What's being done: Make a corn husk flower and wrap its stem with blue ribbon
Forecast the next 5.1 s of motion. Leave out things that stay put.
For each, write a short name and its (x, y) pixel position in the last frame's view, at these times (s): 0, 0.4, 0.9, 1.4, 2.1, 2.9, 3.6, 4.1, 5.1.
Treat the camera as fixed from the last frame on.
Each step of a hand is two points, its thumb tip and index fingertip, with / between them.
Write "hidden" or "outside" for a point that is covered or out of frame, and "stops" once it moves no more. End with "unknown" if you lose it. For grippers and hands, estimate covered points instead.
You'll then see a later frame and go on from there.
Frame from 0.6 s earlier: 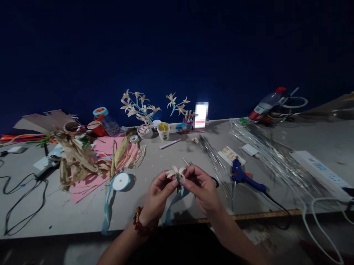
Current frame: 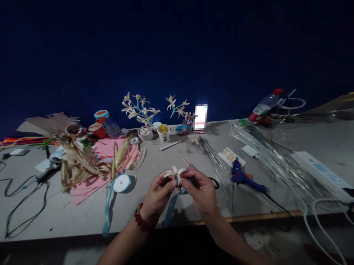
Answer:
cream corn husk flower: (175, 173) (174, 174) (176, 172) (178, 173) (182, 174) (186, 172) (184, 172) (182, 172) (180, 167)
light blue ribbon strip: (171, 204) (169, 203) (170, 203) (165, 209) (169, 204) (169, 207) (169, 206) (171, 206) (174, 203)
left hand: (177, 181)/(175, 181) (175, 182)/(177, 178) (174, 179)/(173, 184) (177, 182)/(179, 188) (179, 181)/(178, 183) (180, 176)/(179, 177) (180, 179)/(179, 180) (181, 180)/(180, 179) (179, 173)/(176, 177)
right hand: (180, 179)/(180, 179) (176, 180)/(175, 179) (175, 177)/(176, 178) (177, 180)/(178, 183) (178, 181)/(182, 181) (182, 177)/(184, 178) (181, 177)/(183, 179) (185, 178)/(185, 181) (186, 173)/(184, 178)

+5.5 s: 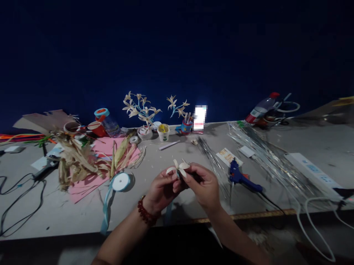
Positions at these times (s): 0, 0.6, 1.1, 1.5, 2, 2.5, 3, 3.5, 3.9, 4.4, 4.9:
cream corn husk flower: (178, 169) (179, 170) (181, 168) (180, 169) (182, 168) (182, 164) (180, 166) (181, 165) (180, 168) (184, 165) (182, 167)
light blue ribbon strip: (170, 207) (172, 207) (174, 199) (175, 201) (177, 201) (178, 200) (184, 202) (181, 201) (181, 201) (180, 200) (188, 201)

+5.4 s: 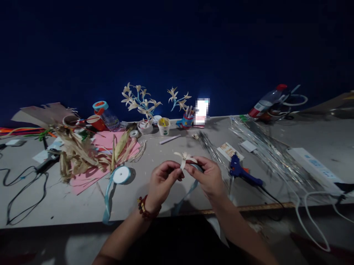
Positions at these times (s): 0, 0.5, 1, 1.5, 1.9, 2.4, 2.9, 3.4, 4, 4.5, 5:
light blue ribbon strip: (189, 192) (193, 195) (192, 194) (185, 194) (190, 196) (188, 193) (180, 194) (187, 192) (187, 192) (183, 194) (187, 195)
left hand: (181, 169)/(180, 170) (179, 170)/(178, 171) (181, 169)/(180, 171) (180, 170)/(182, 172) (180, 175)/(178, 176) (181, 172)/(181, 170) (178, 172)/(177, 174) (183, 173)/(182, 178) (180, 172)/(179, 174) (183, 172)/(182, 173) (180, 172)/(179, 173)
right hand: (183, 166)/(184, 165) (181, 167)/(182, 164) (183, 165)/(183, 167) (183, 165)/(183, 167) (181, 171)/(182, 169) (185, 166)/(186, 169) (181, 168)/(180, 170) (184, 168)/(184, 171) (181, 169)/(182, 171) (184, 167)/(185, 174) (180, 167)/(183, 166)

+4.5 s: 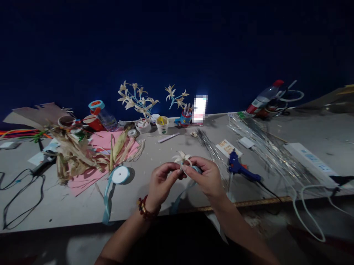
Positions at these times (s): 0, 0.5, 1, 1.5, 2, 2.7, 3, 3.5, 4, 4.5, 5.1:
left hand: (182, 170)/(182, 171) (180, 170)/(178, 172) (181, 170)/(181, 171) (179, 170)/(179, 171) (181, 171)/(180, 175) (180, 172)/(178, 173) (180, 172)/(179, 178) (176, 169)/(177, 169) (179, 174)/(177, 180) (177, 170)/(178, 172) (180, 172)/(179, 178)
right hand: (183, 165)/(184, 172) (180, 165)/(182, 164) (184, 165)/(184, 167) (180, 167)/(181, 166) (180, 167)/(182, 167) (180, 167)/(181, 167) (180, 168)/(182, 168) (179, 166)/(179, 166) (179, 170)/(180, 168) (181, 166)/(180, 170) (182, 168)/(183, 173)

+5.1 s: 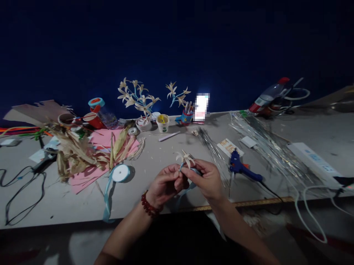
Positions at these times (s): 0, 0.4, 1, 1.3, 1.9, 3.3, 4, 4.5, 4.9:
cream corn husk flower: (185, 159) (177, 162) (176, 164) (176, 165) (174, 164) (177, 166) (177, 165) (174, 166) (177, 168)
light blue ribbon strip: (186, 189) (184, 192) (183, 195) (183, 195) (180, 197) (178, 194) (173, 193) (171, 196) (177, 197)
left hand: (180, 172)/(179, 177) (178, 167)/(177, 166) (176, 169)/(174, 168) (176, 171)/(173, 167) (178, 171)/(175, 169) (179, 172)/(175, 172) (179, 172)/(175, 169) (178, 172)/(176, 170) (180, 174)/(179, 173)
right hand: (182, 168)/(184, 173) (183, 169)/(182, 174) (178, 173)/(180, 175) (178, 175)/(182, 177) (179, 173)/(180, 174) (179, 178)/(184, 177) (181, 175)/(183, 178) (179, 177)/(182, 178) (178, 182)/(181, 179)

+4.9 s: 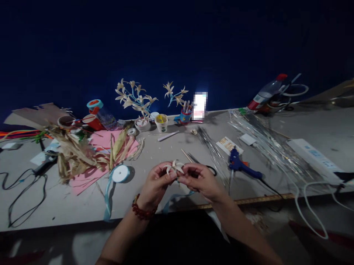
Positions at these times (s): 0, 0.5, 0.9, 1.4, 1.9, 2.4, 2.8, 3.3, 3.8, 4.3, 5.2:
light blue ribbon strip: (175, 196) (169, 193) (177, 198) (172, 193) (176, 195) (185, 198) (186, 196) (179, 196) (189, 202) (188, 178) (180, 196)

